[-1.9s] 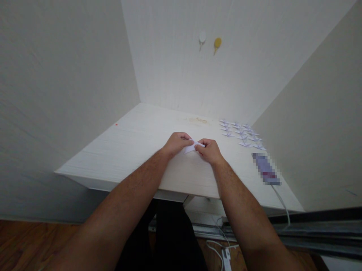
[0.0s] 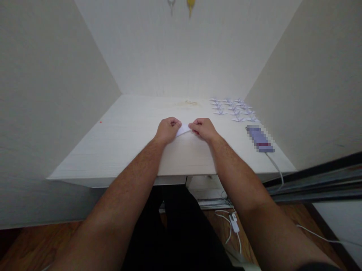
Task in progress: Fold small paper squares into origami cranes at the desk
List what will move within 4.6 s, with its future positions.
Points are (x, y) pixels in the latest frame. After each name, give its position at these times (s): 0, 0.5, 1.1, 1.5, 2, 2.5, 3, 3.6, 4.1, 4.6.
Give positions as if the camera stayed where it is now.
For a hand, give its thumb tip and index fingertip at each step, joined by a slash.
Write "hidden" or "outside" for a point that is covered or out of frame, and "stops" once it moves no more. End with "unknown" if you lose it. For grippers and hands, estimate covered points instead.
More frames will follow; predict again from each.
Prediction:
left hand: (182, 124)/(181, 127) (184, 126)/(183, 128) (184, 128)/(184, 133) (182, 123)/(183, 125) (182, 124)/(182, 121) (188, 130)/(187, 124) (187, 130)/(188, 123) (187, 127)/(188, 122) (185, 129)/(185, 121) (183, 123)/(183, 120)
right hand: (189, 126)/(193, 130) (189, 127)/(191, 129) (191, 124)/(193, 125) (189, 126)/(192, 127) (186, 127)/(188, 125) (187, 124)/(188, 124) (186, 125)/(188, 124) (188, 124)/(188, 124) (190, 126)/(192, 128) (193, 127)/(194, 125)

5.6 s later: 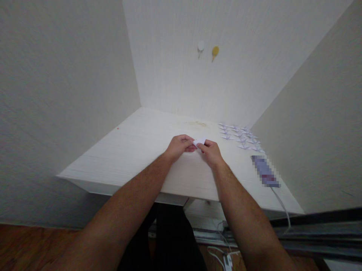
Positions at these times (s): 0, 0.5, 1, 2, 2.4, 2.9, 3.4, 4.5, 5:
small pale lavender folded origami paper: (199, 142) (198, 141) (196, 140) (195, 140) (195, 141) (196, 140) (196, 141) (194, 145) (192, 146)

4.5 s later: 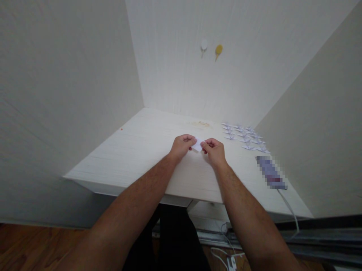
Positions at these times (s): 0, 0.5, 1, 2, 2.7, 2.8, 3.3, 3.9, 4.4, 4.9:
left hand: (198, 140)/(196, 141) (197, 139)/(194, 140) (196, 139)/(193, 140) (199, 145)/(196, 146) (200, 148)/(197, 149) (200, 148)/(197, 149) (200, 145)/(198, 146) (195, 139)/(192, 141) (196, 142)/(194, 141) (198, 145)/(195, 141)

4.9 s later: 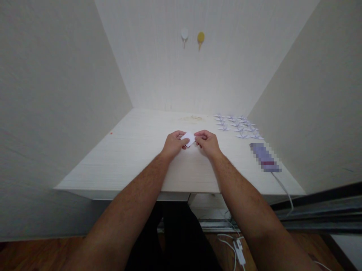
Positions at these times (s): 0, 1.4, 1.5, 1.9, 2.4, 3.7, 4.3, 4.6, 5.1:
left hand: (191, 140)/(188, 136) (191, 143)/(192, 135) (191, 143)/(192, 135) (192, 146)/(193, 136) (191, 149)/(194, 138) (190, 151)/(193, 143) (191, 150)/(193, 142) (191, 150)/(192, 143) (191, 150)/(191, 145)
right hand: (195, 138)/(195, 136) (194, 145)/(194, 143) (194, 146)/(194, 143) (196, 144)/(197, 142) stops

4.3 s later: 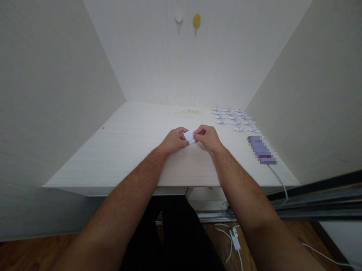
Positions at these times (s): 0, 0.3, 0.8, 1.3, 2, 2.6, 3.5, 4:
left hand: (189, 144)/(190, 136) (188, 145)/(190, 138) (189, 144)/(189, 140) (189, 144)/(189, 140) (192, 141)/(190, 140) (191, 140)/(190, 141) (190, 135)/(187, 136) (190, 135)/(187, 136)
right hand: (194, 136)/(195, 135) (194, 136)/(197, 134) (195, 136)/(198, 131) (195, 136)/(198, 131) (194, 135)/(195, 129) (194, 135)/(196, 127) (190, 134)/(192, 132) (192, 131)/(194, 133)

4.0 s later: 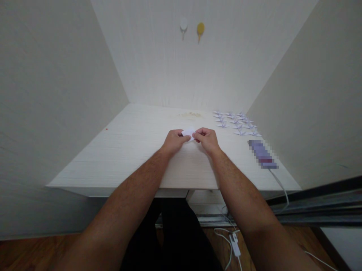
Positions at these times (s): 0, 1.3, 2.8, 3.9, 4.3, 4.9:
left hand: (191, 137)/(188, 139) (190, 136)/(187, 138) (186, 130)/(183, 133) (186, 132)/(182, 132) (189, 136)/(186, 133) (190, 136)/(187, 134)

